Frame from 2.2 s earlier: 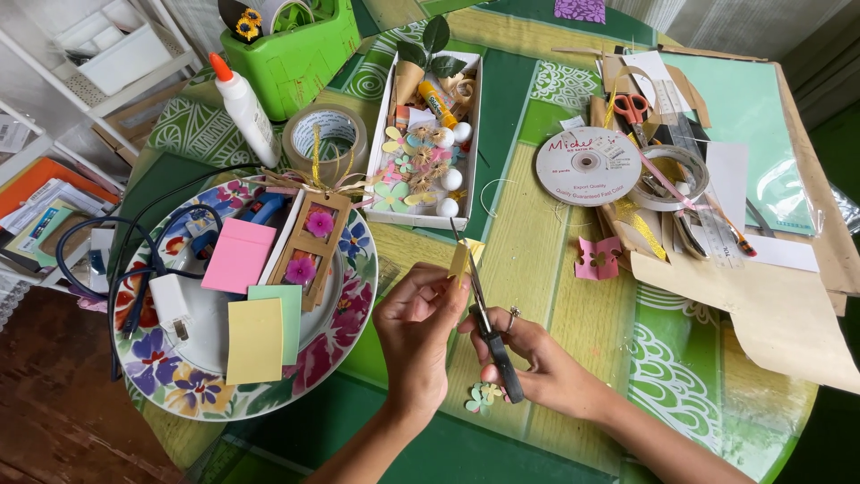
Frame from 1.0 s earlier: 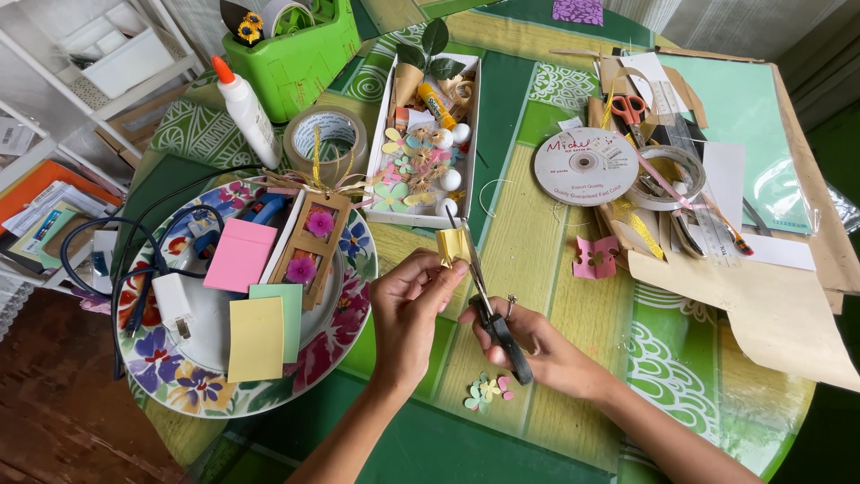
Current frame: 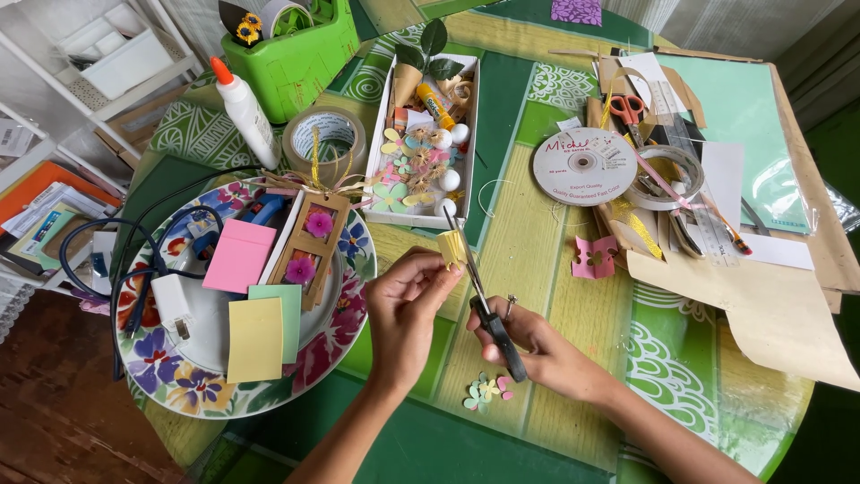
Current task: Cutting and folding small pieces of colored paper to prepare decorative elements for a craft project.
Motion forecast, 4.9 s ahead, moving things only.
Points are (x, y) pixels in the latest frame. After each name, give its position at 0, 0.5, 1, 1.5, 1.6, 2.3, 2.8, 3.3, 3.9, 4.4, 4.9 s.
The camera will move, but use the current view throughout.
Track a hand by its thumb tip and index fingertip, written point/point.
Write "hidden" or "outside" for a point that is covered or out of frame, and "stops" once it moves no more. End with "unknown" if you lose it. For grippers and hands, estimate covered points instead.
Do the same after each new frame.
small folded yellow paper piece: (453, 249) (455, 254) (473, 243) (472, 247) (470, 249) (471, 248) (448, 237) (443, 224) (467, 241) (475, 242) (481, 246)
left hand: (458, 272)/(458, 280) (457, 275)/(466, 274) (472, 272)/(473, 261) (464, 267)/(468, 275) (463, 269)/(467, 278) (456, 264)/(463, 268) (440, 256)/(440, 261) (435, 253)/(437, 258) (452, 265)/(458, 272) (464, 269)/(468, 280) (468, 275)/(479, 278)
right hand: (479, 351)/(468, 333) (492, 357)/(475, 339) (484, 346)/(466, 329) (486, 349)/(464, 330) (490, 352)/(466, 332) (499, 359)/(467, 332) (479, 357)/(456, 335) (489, 356)/(458, 340) (496, 351)/(453, 337) (497, 355)/(462, 330) (519, 360)/(476, 331)

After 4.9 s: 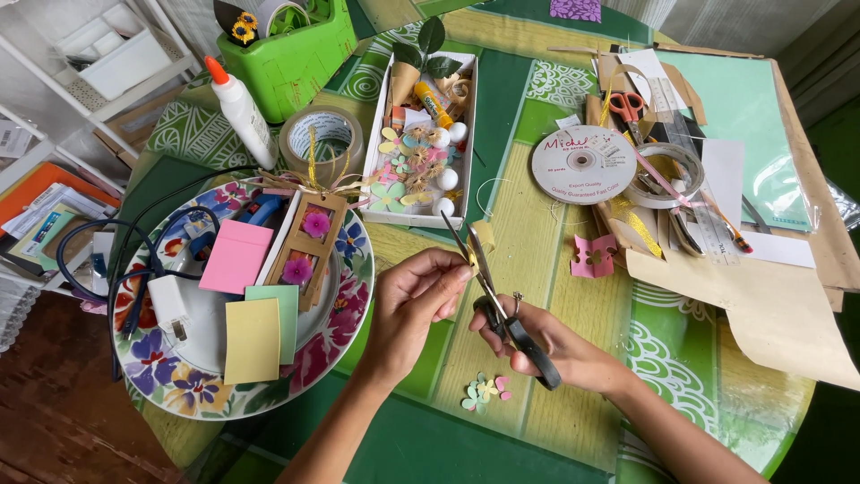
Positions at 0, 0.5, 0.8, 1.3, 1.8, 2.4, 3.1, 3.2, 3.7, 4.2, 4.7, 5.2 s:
small folded yellow paper piece: (477, 246) (462, 253) (482, 245) (478, 237) (468, 249) (477, 249) (477, 256) (478, 250) (474, 254) (490, 248) (490, 257) (489, 262)
right hand: (515, 361)/(473, 332) (498, 370)/(500, 344) (498, 349)/(477, 339) (484, 349)/(469, 335) (498, 360)/(487, 342) (488, 354)/(472, 335) (493, 355)/(467, 326) (493, 354)/(475, 326) (495, 356)/(490, 334) (496, 352)/(486, 340) (482, 356)/(477, 334) (488, 355)/(486, 329)

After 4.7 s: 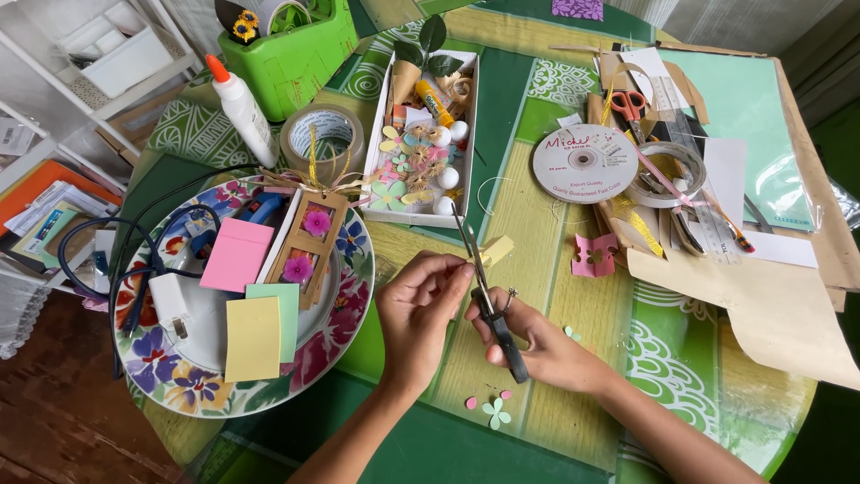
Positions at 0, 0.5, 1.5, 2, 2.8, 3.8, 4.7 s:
black-handled scissors: (488, 300) (489, 300) (495, 296) (491, 299) (490, 305) (491, 319) (499, 267)
small folded yellow paper piece: (489, 254) (488, 260) (496, 260) (494, 267) (490, 284) (475, 299) (476, 290)
left hand: (471, 269)/(473, 263) (469, 273)/(471, 277) (480, 274)/(476, 264) (474, 271)/(476, 268) (471, 281)/(471, 281) (458, 294)/(458, 297) (469, 299)/(477, 299)
right hand: (481, 353)/(476, 331) (487, 352)/(486, 327) (494, 351)/(488, 330) (488, 353)/(487, 327) (496, 366)/(485, 335) (488, 375)/(489, 339) (533, 303)/(533, 266)

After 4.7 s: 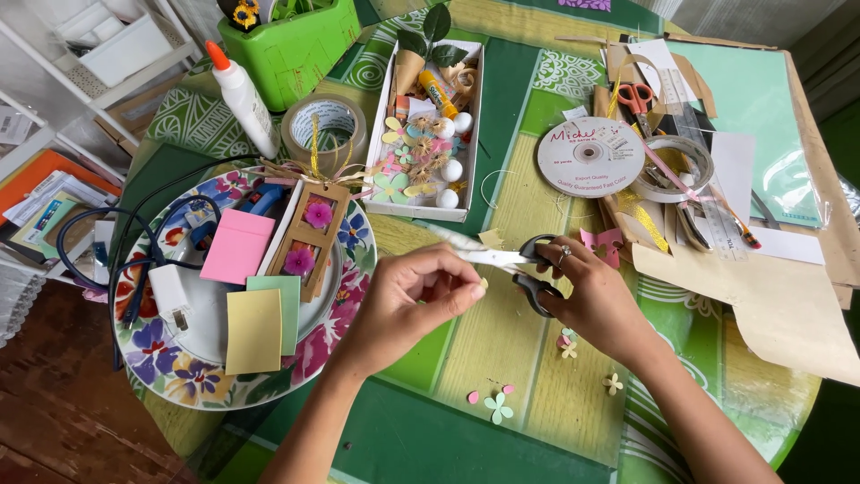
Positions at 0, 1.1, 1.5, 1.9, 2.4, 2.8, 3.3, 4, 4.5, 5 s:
black-handled scissors: (504, 261) (448, 287) stops
small folded yellow paper piece: (482, 284) (523, 303) (525, 309) (525, 311) (524, 313) (525, 316) (526, 309) (523, 293) stops
left hand: (475, 292)/(483, 293) (516, 314)/(524, 308) (520, 315)/(527, 309) (521, 312)/(531, 308) (517, 314)/(529, 311) (520, 317)/(526, 314) (513, 309)/(525, 314) (514, 297)/(524, 301) (514, 297)/(523, 285) (517, 295)/(530, 287)
right hand: (538, 298)/(538, 261) (529, 303)/(518, 290) (526, 318)/(526, 306) (527, 317)/(526, 307) (525, 321)/(526, 310) (525, 321)/(527, 312) (528, 316)/(526, 308) (528, 303)/(525, 297) (525, 302)/(526, 293) (521, 305)/(522, 300)

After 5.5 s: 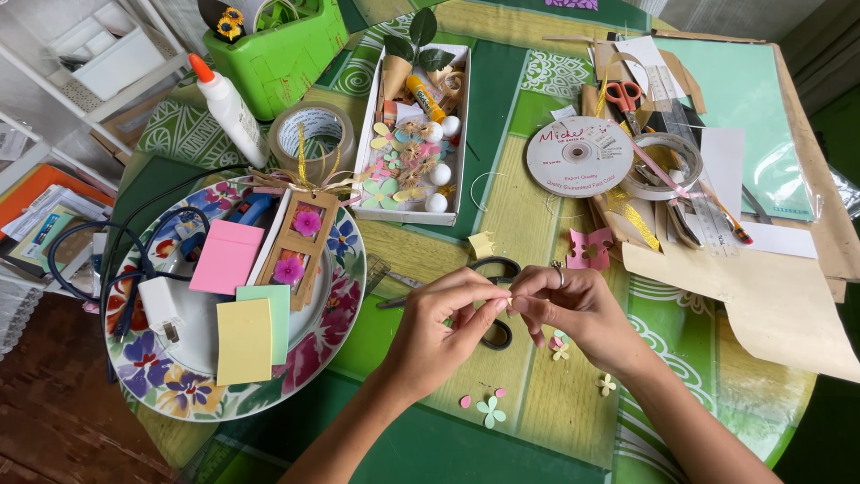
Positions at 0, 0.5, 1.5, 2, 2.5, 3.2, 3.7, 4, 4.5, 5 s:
black-handled scissors: (435, 292) (435, 292) (435, 292) (435, 292) (468, 298) (535, 282) (513, 331) (506, 353) (485, 341) (484, 338)
small folded yellow paper piece: (509, 301) (515, 309) (514, 311) (508, 305) (494, 306) (454, 293) (447, 292) (456, 296) (450, 294) (447, 293)
left hand: (499, 299)/(513, 300) (507, 311)/(508, 316) (502, 316)/(508, 321) (500, 310)/(509, 312) (489, 309)/(490, 317) (452, 299)/(452, 304) (440, 296)/(444, 305) (450, 301)/(452, 308) (445, 300)/(445, 313) (446, 298)/(443, 312)
right hand: (518, 305)/(511, 311) (520, 303)/(513, 318) (522, 314)/(512, 309) (518, 292)/(501, 286) (503, 309)/(498, 288) (564, 325)/(499, 314) (515, 401)/(499, 328) (506, 410)/(493, 349) (479, 397)/(457, 348) (477, 394)/(458, 345)

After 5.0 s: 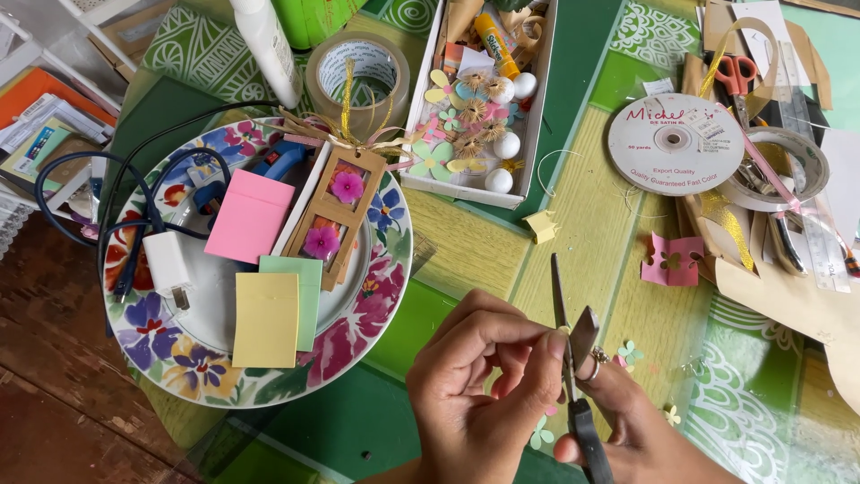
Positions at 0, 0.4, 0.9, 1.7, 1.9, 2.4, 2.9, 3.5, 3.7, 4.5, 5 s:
black-handled scissors: (571, 374) (569, 370) (575, 367) (584, 372) (581, 372) (604, 320) (565, 327) (514, 307) stops
small folded yellow paper piece: (562, 332) (561, 329) (566, 328) (573, 330) (572, 330) (568, 334) (544, 330) (607, 345) (621, 357) stops
left hand: (561, 340)/(552, 356) (557, 340)/(549, 352) (561, 338)/(555, 350) (569, 335)/(561, 353) (567, 335)/(559, 353) (553, 337)/(554, 346) (537, 331)/(542, 336) (602, 349)/(590, 361) (619, 362)/(613, 369) (626, 359)/(631, 352) (622, 361)/(621, 368)
right hand: (559, 443)/(520, 363) (551, 438)/(535, 345) (550, 430)/(522, 354) (577, 441)/(536, 369) (571, 437)/(532, 365) (582, 369)/(568, 319) (570, 340)/(566, 317) (626, 381)/(651, 369) (618, 377)/(634, 357) (630, 365)/(630, 362) (626, 360)/(628, 363)

